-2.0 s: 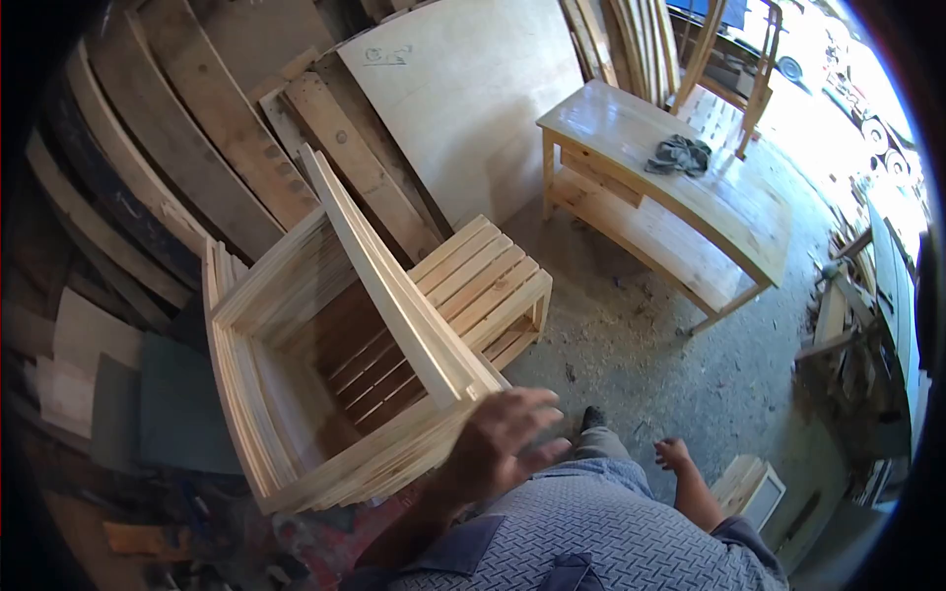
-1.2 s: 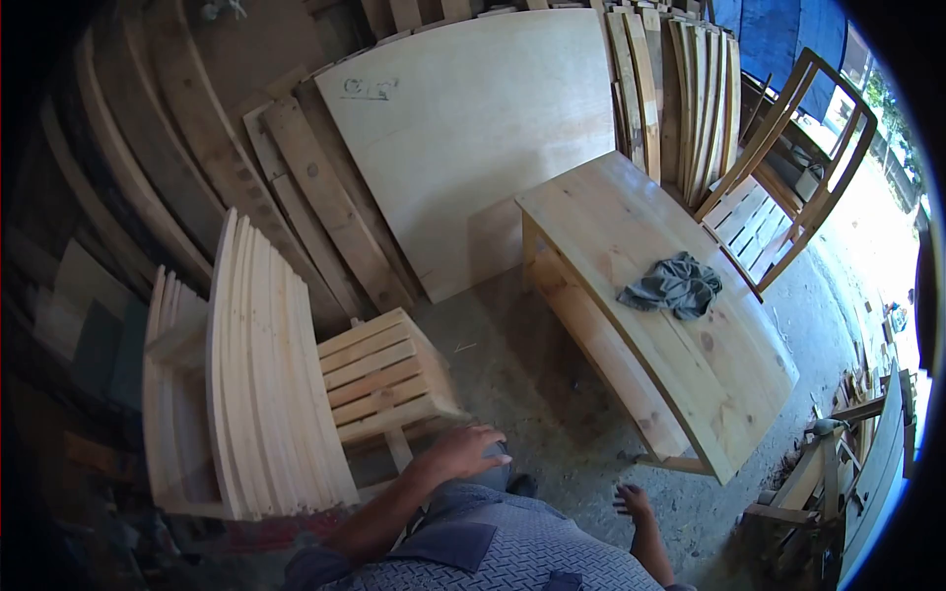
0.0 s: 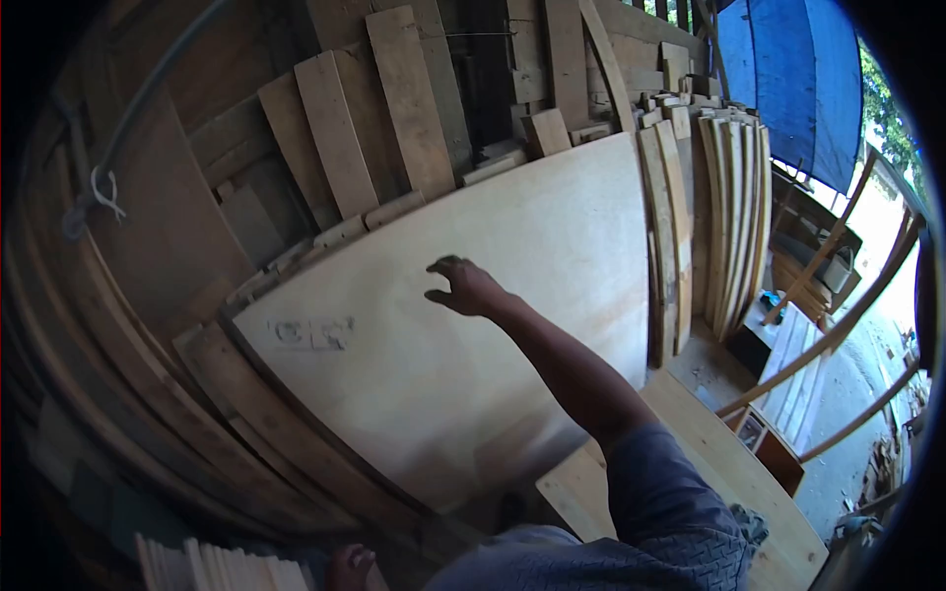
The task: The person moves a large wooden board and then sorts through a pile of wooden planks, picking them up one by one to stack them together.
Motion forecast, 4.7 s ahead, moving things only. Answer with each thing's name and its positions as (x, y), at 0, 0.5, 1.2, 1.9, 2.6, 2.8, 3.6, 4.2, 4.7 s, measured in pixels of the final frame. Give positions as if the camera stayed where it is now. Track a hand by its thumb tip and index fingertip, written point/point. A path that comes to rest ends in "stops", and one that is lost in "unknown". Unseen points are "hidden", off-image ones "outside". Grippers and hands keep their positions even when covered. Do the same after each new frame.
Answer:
large plywood sheets: (473, 332) (488, 291) (434, 366) (494, 446) (550, 346) (577, 318) (609, 360) (621, 371) (612, 366)
left hand: (378, 560)/(360, 545) (341, 464)/(341, 466) (318, 480)/(296, 476) (374, 511)/(361, 501) (432, 426)/(425, 417) (451, 413)/(448, 403) (467, 434)/(473, 413) (487, 412)/(497, 386) (485, 411)/(496, 387)
right hand: (429, 294)/(431, 269) (430, 222)/(438, 198) (476, 262)/(504, 246) (564, 249)/(571, 270) (666, 138)/(666, 160) (676, 142)/(675, 162) (710, 161)/(702, 173) (720, 162)/(715, 187) (706, 153)/(697, 178)

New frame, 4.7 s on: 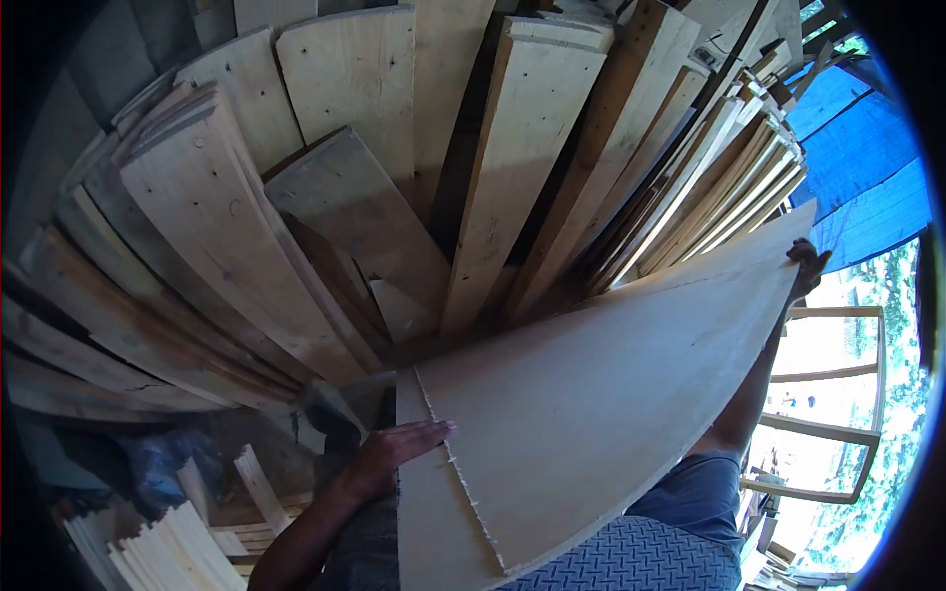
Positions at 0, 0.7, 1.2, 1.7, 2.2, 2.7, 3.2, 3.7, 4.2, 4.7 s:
large plywood sheets: (591, 406) (499, 200) (367, 334) stops
bunch of wide pale planks: (244, 251) (244, 251) (244, 251) (238, 277) (206, 293) (230, 289) (224, 334) stops
grey stained plank: (174, 295) (174, 295) (174, 295) (174, 295) (174, 295) (174, 295) (168, 291) (145, 358) (168, 361) (191, 344)
left hand: (431, 463)/(452, 429) (310, 398)/(302, 384) (311, 510)/(310, 508) (241, 446)/(243, 444) (231, 418)/(234, 416) (265, 472)/(272, 474) (240, 464)/(242, 465) (269, 490)/(273, 491) (282, 491)/(286, 491) (272, 484)/(276, 484)
right hand: (824, 259)/(793, 258) (671, 75)/(667, 56) (337, 70)/(332, 18) (128, 209)/(133, 138) (104, 238)/(98, 159) (160, 191)/(159, 107) (98, 233)/(74, 190) (52, 338)/(45, 298) (71, 330)/(54, 249) (100, 290)/(88, 208)

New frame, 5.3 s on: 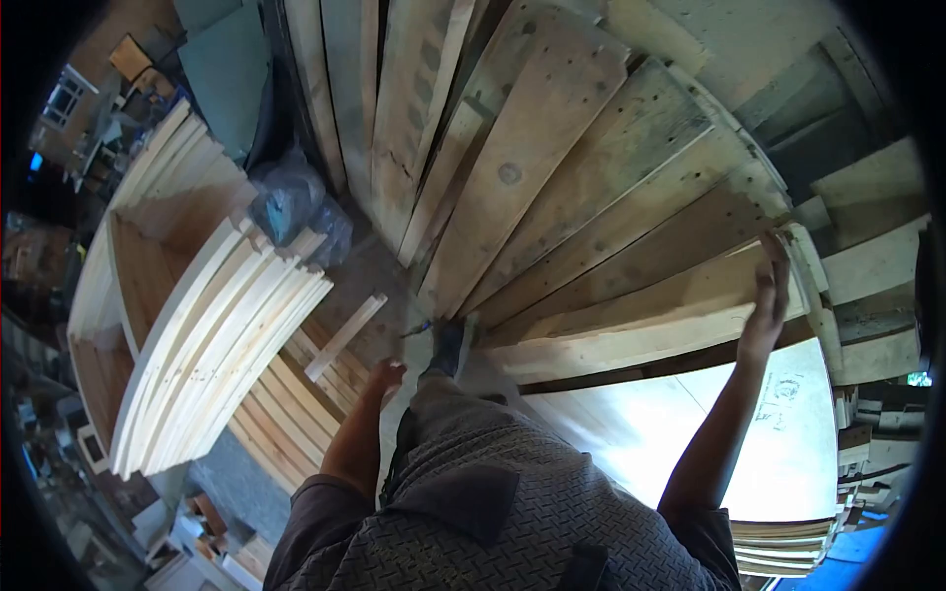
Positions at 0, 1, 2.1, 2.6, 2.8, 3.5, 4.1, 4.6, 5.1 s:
grey stained plank: (650, 300) (635, 248) (661, 239) stops
tan plank with a round knot: (514, 170) (514, 170) (424, 158) (394, 173) (400, 175) (397, 109) (412, 105) (426, 87) (426, 87)
left hand: (405, 367)/(399, 365) (391, 355)/(387, 354) (476, 166)/(412, 106) (369, 126)/(363, 124) (361, 121)/(366, 125) (340, 2)/(359, 12) (391, 9)/(410, 16) (360, 3)/(344, 2) (493, 91)/(497, 75)
right hand: (764, 267)/(765, 235) (732, 169)/(761, 147) (491, 108)/(503, 61) (755, 216)/(775, 196) (751, 223)/(771, 203) (750, 220)/(766, 203) (749, 215)/(761, 203) stops

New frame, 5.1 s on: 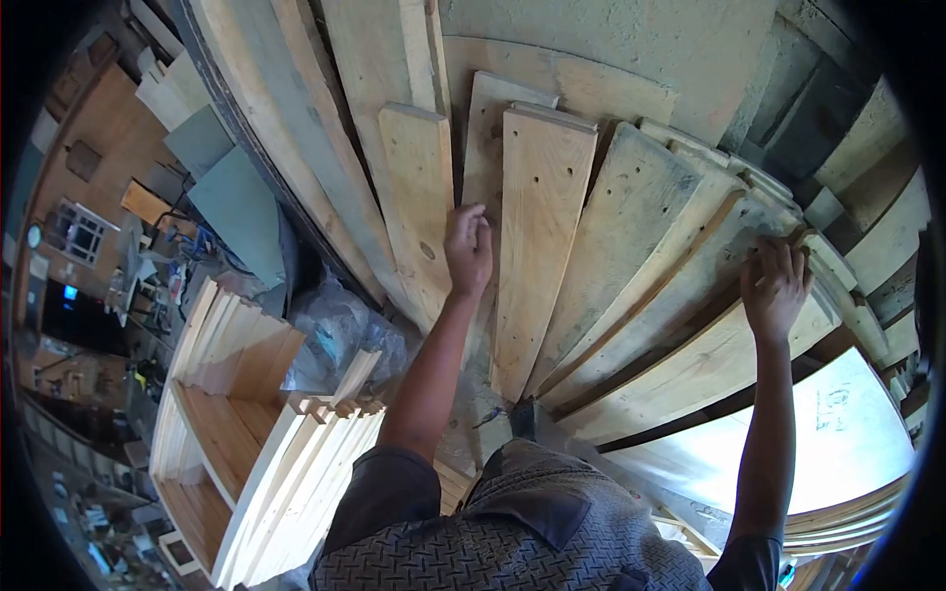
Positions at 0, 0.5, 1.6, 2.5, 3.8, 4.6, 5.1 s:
pair of tan planks with nail holes: (537, 244) (537, 263) (517, 365) (576, 305) (614, 265) stops
whitish plank with dark knots: (485, 155) (485, 155) (485, 155) (485, 155) (485, 155) (497, 174) (500, 163)
left hand: (482, 222)/(479, 206) (581, 136)/(568, 103) (432, 306)/(456, 279) (720, 225)/(698, 235) (617, 286)/(615, 254) (522, 202)/(479, 173) (532, 198)/(466, 182)

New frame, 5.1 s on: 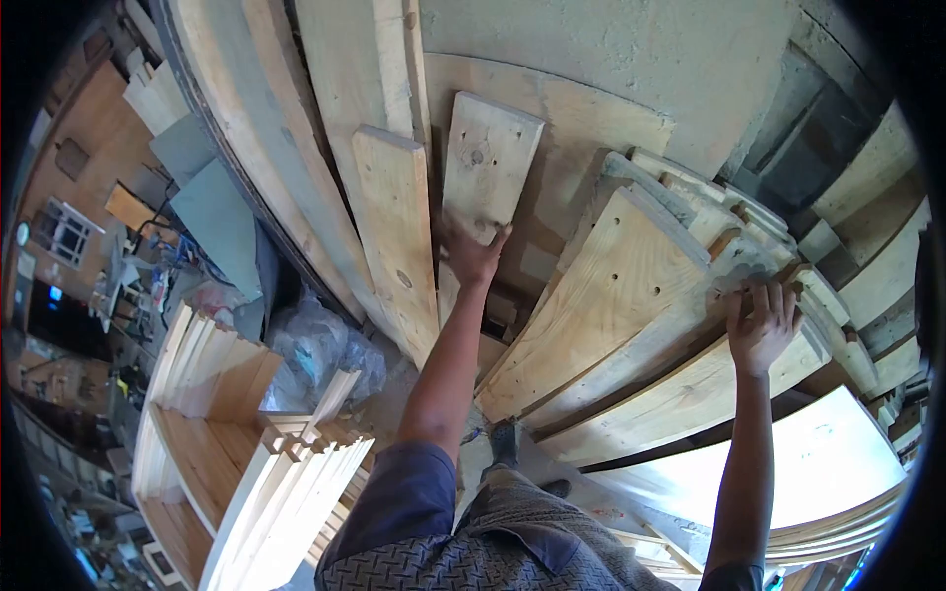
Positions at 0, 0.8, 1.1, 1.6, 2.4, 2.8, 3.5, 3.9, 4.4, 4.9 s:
short narrow wood piece: (456, 306) (456, 306) (456, 306) (456, 306) (465, 329) (504, 362) (601, 382) (589, 393) stops
whitish plank with dark knots: (480, 192) (495, 204) (502, 210) (520, 213) (519, 228) (519, 228) (519, 228) (516, 256) (492, 327) (371, 432)
left hand: (513, 229)/(444, 210) (523, 219)/(458, 166) (527, 225)/(464, 166) (537, 231)/(481, 172) (497, 309)/(467, 266) (555, 367)/(531, 308) (649, 403)/(630, 343) (579, 163)/(555, 119) (524, 272)/(503, 236) (360, 475)/(317, 457)

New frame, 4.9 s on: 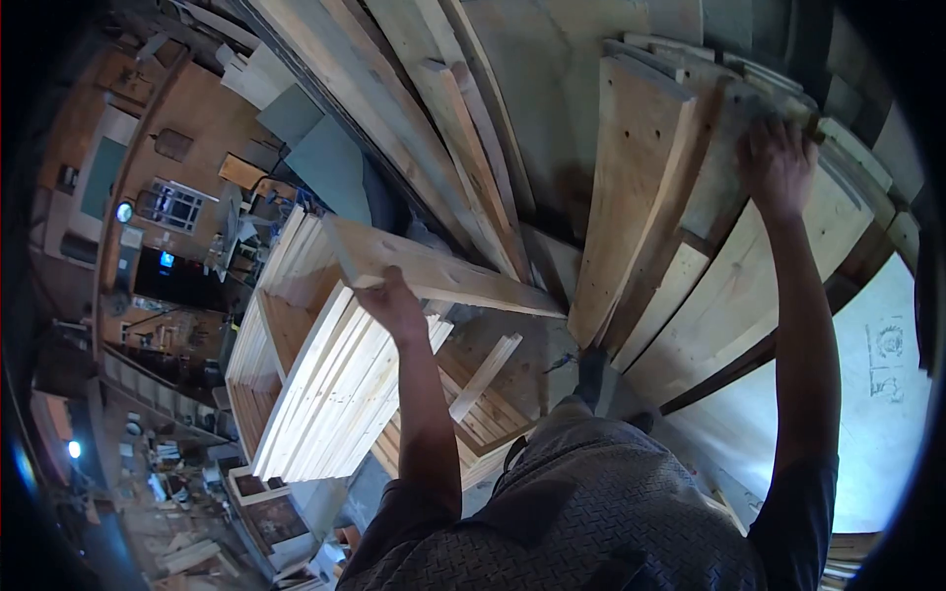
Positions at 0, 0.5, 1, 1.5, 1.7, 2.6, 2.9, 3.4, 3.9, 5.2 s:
whitish plank with dark knots: (429, 273) (424, 292) (430, 282) (437, 279) (437, 280) (495, 274) (494, 264) (450, 232) (482, 232) (512, 361)
left hand: (395, 267)/(367, 252) (373, 297)/(355, 286) (399, 277)/(367, 261) (412, 277)/(380, 262) (425, 286)/(387, 274) (512, 299)/(434, 275) (523, 308)/(410, 243) (469, 259)/(377, 195) (478, 300)/(400, 226) (494, 461)/(464, 426)
right hand: (754, 132)/(759, 132) (754, 134)/(760, 133) (755, 133)/(759, 132) (753, 133)/(759, 127) (751, 132)/(758, 127) (747, 132)/(756, 128) (747, 131)/(756, 130) (745, 128)/(755, 129) (750, 132)/(763, 118) (500, 383)/(496, 337)

